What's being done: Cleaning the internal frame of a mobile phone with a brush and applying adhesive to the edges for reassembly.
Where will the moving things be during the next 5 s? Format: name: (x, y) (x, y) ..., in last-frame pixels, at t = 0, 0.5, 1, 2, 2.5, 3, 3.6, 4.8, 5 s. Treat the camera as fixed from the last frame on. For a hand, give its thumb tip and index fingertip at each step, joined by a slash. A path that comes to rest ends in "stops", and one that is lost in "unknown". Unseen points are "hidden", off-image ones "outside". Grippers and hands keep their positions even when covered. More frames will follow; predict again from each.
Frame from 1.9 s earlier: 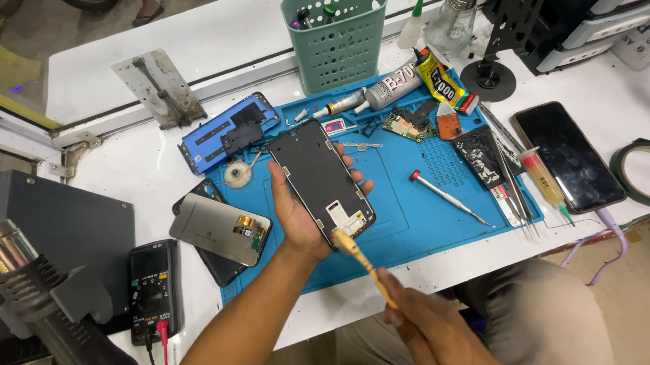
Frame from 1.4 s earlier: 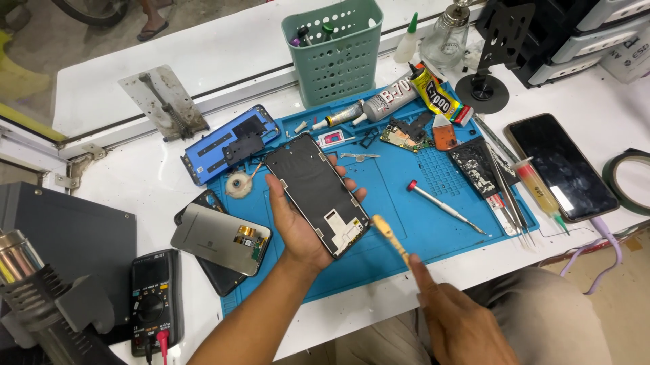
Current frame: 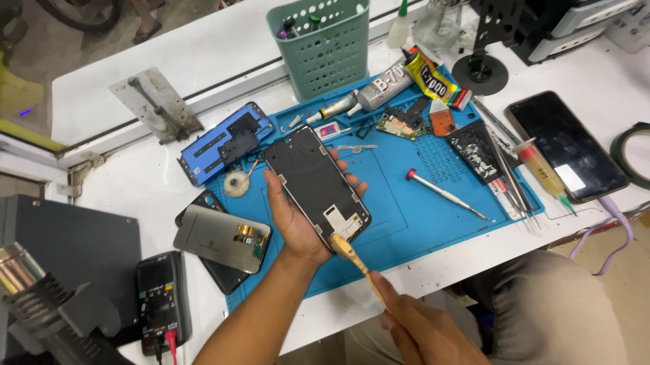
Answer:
black phone frame: (316, 189) (318, 187) (320, 189) (331, 193) (335, 195) (344, 199) (350, 201) stops
orange toothbrush: (372, 280) (374, 277) (416, 264) (425, 271) (528, 240) (496, 206) (488, 197) (486, 195) (474, 170)
left hand: (265, 174)/(335, 153) (268, 175)/(339, 153) (270, 172)/(341, 154) (282, 171)/(358, 158) (287, 173)/(360, 161) (302, 173)/(374, 168) (314, 174)/(379, 168) stops
right hand: (388, 323)/(375, 271) (394, 319)/(383, 269) (427, 303)/(419, 252) (424, 310)/(418, 263) (519, 282)/(523, 239) (496, 230)/(503, 205) (490, 220)/(492, 200) (482, 218)/(487, 193) (465, 162)/(463, 149)

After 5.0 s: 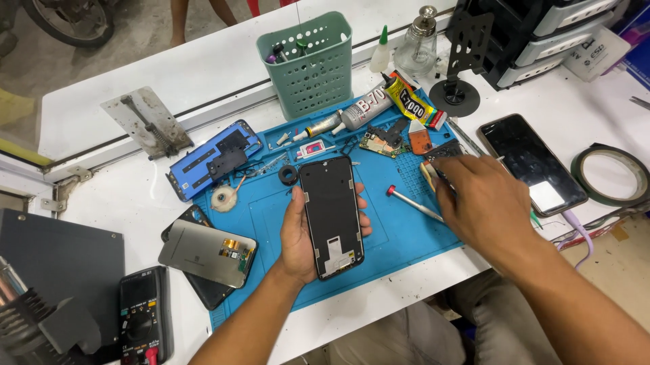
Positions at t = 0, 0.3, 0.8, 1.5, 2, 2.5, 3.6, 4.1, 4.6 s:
black phone frame: (330, 217) (332, 218) (345, 227) (359, 236) (361, 243) (361, 244) (360, 236) stops
orange toothbrush: (436, 187) (456, 213) stops
yellow T-7000 glue tube: (411, 102) (408, 98) (404, 83) (416, 181) (418, 209) (396, 221) (347, 231) (357, 249) (359, 259)
long metal tweezers: (484, 191) (484, 191) (484, 191) (484, 191) (484, 191) (484, 191) (484, 191) (481, 187) (500, 166)
left hand: (297, 189)/(360, 185) (298, 189)/(361, 186) (337, 206)/(368, 194) (365, 218)/(337, 181) (370, 231)/(342, 187) (367, 228)/(347, 195) (326, 208)/(346, 194) (353, 220)/(372, 211) (358, 242)/(392, 225)
right hand: (437, 179)/(435, 167) (418, 115)/(418, 93) (410, 102)/(415, 76) (413, 209)/(415, 171) (413, 230)/(408, 195) (396, 240)/(384, 220) (362, 279)/(357, 231) (475, 199)/(482, 188) (496, 183)/(500, 194)

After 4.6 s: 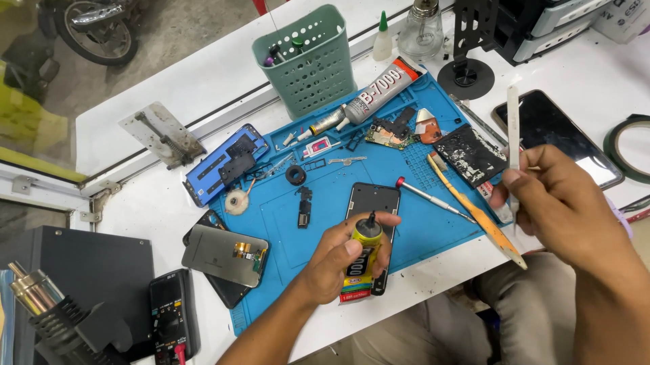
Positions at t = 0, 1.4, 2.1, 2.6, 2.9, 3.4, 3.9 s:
yellow T-7000 glue tube: (362, 260) (389, 268) (392, 269) (393, 261) (392, 264) (395, 260) (390, 263)
long metal tweezers: (514, 152) (518, 221) (509, 200) (450, 203) (426, 204) (428, 215) (436, 216)
left hand: (358, 243)/(397, 223) (386, 264)/(418, 247) (390, 264)/(423, 262) (390, 262)/(421, 250) (388, 264)/(415, 262) (389, 260)/(415, 257) (389, 259)/(396, 286)
right hand: (511, 171)/(515, 183) (455, 251)/(463, 229) (453, 244)/(454, 228) unknown

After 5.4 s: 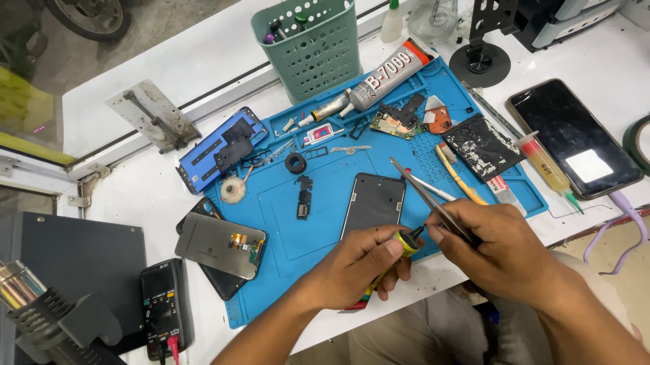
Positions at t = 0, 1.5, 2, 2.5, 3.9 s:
yellow T-7000 glue tube: (388, 262) (397, 275) (397, 274) (392, 264) (379, 221)
long metal tweezers: (437, 206) (431, 224) (469, 216) (542, 175) (529, 178)
left hand: (401, 242)/(415, 261) (419, 285)/(427, 238) (420, 285)/(426, 239) (398, 256)/(417, 232) (343, 220)/(350, 189)
right hand: (434, 235)/(432, 234) (462, 230)/(456, 234) (458, 234)/(447, 226) (525, 195)/(516, 188) (432, 230)/(399, 219)

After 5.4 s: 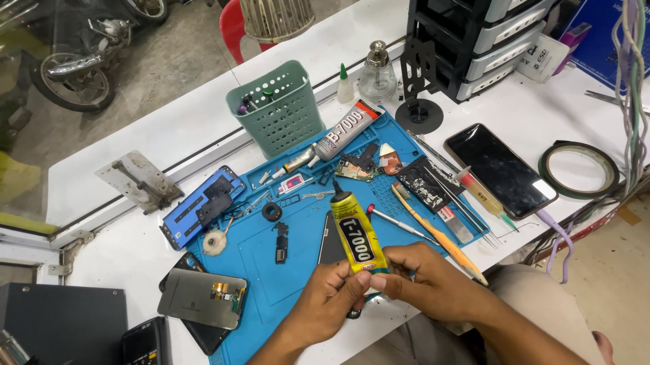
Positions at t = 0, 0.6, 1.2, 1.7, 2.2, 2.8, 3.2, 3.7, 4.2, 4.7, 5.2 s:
yellow T-7000 glue tube: (357, 238) (356, 246) (365, 255) (362, 258) (367, 262) (365, 270) (370, 267) (356, 262) (348, 256) (349, 251) (363, 254)
left hand: (368, 275)/(378, 282) (365, 274)/(377, 278) (369, 279)/(383, 282) (367, 275)/(380, 274) (370, 280)/(383, 278) (366, 275)/(377, 274) (371, 279)/(372, 267) (360, 265)/(355, 265) (352, 250)/(345, 249) (353, 255)/(345, 258) (376, 285)/(369, 250)
right hand: (373, 277)/(368, 292) (369, 281)/(387, 301) (375, 272)/(378, 294) (371, 281)/(399, 291) (375, 276)/(376, 298) (372, 280)/(378, 294) (378, 273)/(392, 295) (388, 278)/(365, 277) (378, 313)/(361, 247) (372, 282)/(372, 279) (375, 278)/(399, 242)

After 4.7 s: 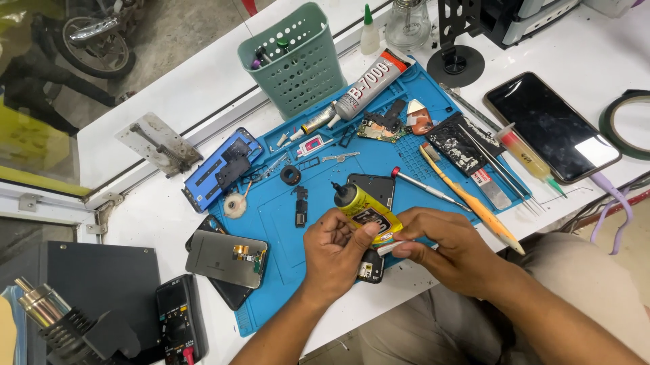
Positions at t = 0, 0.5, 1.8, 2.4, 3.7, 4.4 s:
yellow T-7000 glue tube: (370, 216) (385, 219) (390, 213) (404, 211) (385, 213) (384, 211)
left hand: (374, 221)/(366, 223) (398, 252)/(391, 216) (396, 246)/(394, 219) (396, 256)/(395, 237) (387, 239)/(377, 248) (385, 237)/(379, 247)
right hand: (394, 249)/(395, 245) (397, 245)/(425, 208) (400, 232)/(395, 234) (403, 235)/(397, 224) (402, 239)/(408, 245) (398, 233)/(403, 247)

